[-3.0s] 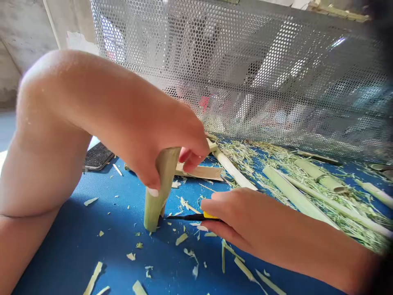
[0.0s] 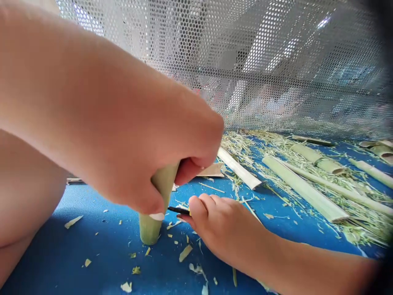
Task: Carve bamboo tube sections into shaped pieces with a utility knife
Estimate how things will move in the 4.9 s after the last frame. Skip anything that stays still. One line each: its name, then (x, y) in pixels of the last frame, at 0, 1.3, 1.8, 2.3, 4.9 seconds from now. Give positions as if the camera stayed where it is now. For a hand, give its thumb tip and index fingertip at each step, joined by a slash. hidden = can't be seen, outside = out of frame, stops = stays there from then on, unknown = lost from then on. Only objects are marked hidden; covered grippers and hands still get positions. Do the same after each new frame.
green notched bamboo tube: hidden (161, 193) (106, 222) (79, 236) hidden
yellow and black utility knife: (187, 213) (188, 207) (184, 218) (237, 172) (214, 272)
right hand: (182, 214)/(193, 213) (186, 209)/(197, 206) (186, 222)/(199, 228) (232, 177)/(225, 165) (214, 281)/(180, 235)

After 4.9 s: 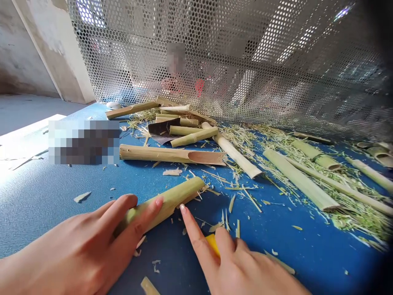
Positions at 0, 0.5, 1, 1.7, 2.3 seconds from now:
green notched bamboo tube: hidden (154, 208) (155, 207) (151, 196) (149, 188)
yellow and black utility knife: (213, 244) (262, 198) (279, 190) (208, 203) (200, 222)
right hand: (212, 252)/(183, 212) (239, 183)/(235, 184) (263, 190)/(268, 176) (199, 189)/(199, 206) (192, 211)/(182, 214)

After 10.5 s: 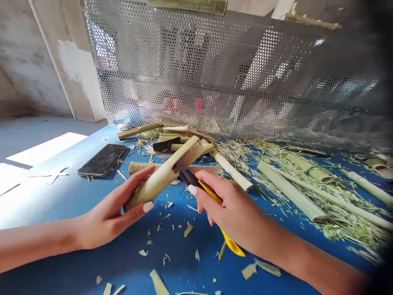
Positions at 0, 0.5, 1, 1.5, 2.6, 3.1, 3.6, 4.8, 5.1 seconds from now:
green notched bamboo tube: hidden (169, 171) (155, 190) (157, 171) (149, 150) (148, 154) (152, 156) (165, 162) (163, 161)
yellow and black utility knife: (208, 195) (202, 213) (192, 282) (180, 218) hidden (189, 181) (194, 184) (203, 210) (202, 221)
right hand: (193, 188)/(189, 198) (209, 222)/(198, 214) (178, 236)/(169, 251) (192, 232)/(184, 217) unknown

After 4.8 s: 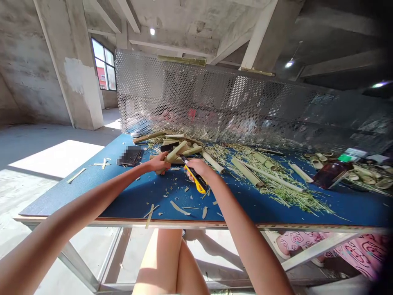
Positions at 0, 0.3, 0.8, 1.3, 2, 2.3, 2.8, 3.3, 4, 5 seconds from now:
green notched bamboo tube: (174, 154) (173, 154) (172, 158) (169, 159) (166, 159) (168, 160) (165, 151) (166, 151) (170, 153) (173, 152)
yellow and black utility knife: (195, 176) (195, 181) (188, 185) (178, 171) (185, 164) (187, 163) (183, 152) (184, 155) (215, 138) (190, 164)
left hand: (173, 168)/(173, 161) (167, 168)/(170, 160) (163, 169)/(168, 159) (160, 171)/(163, 165) (164, 171)/(168, 166) (166, 172)/(169, 167) (167, 160)/(168, 158) (166, 165)/(166, 159) (169, 165)/(168, 162) (169, 168)/(170, 162)
right hand: (186, 163)/(187, 167) (189, 165)/(188, 169) (181, 170)/(180, 175) (178, 173)/(177, 175) (178, 164)/(188, 166) (181, 163)/(190, 165) (172, 148)/(184, 150) (175, 154)/(181, 163) (211, 134)/(216, 147) (184, 162)/(194, 165)

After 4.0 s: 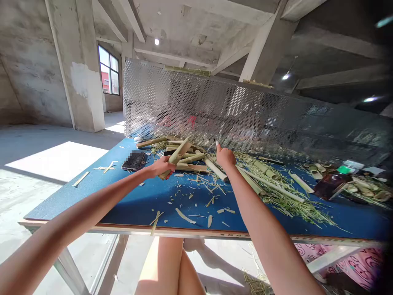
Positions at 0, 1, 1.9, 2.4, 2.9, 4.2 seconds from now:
yellow and black utility knife: (218, 145) (193, 169) (198, 167) (196, 157) (211, 155) (227, 143)
left hand: (173, 170)/(172, 166) (173, 173)/(174, 167) (174, 167)/(172, 162) (177, 169)/(176, 166) (179, 160)/(178, 157) (179, 166)/(175, 163)
right hand: (215, 141)/(218, 154) (187, 167)/(197, 171) (191, 165)/(200, 169) (189, 156)/(198, 157) (205, 152)/(210, 159) (220, 141)/(226, 149)

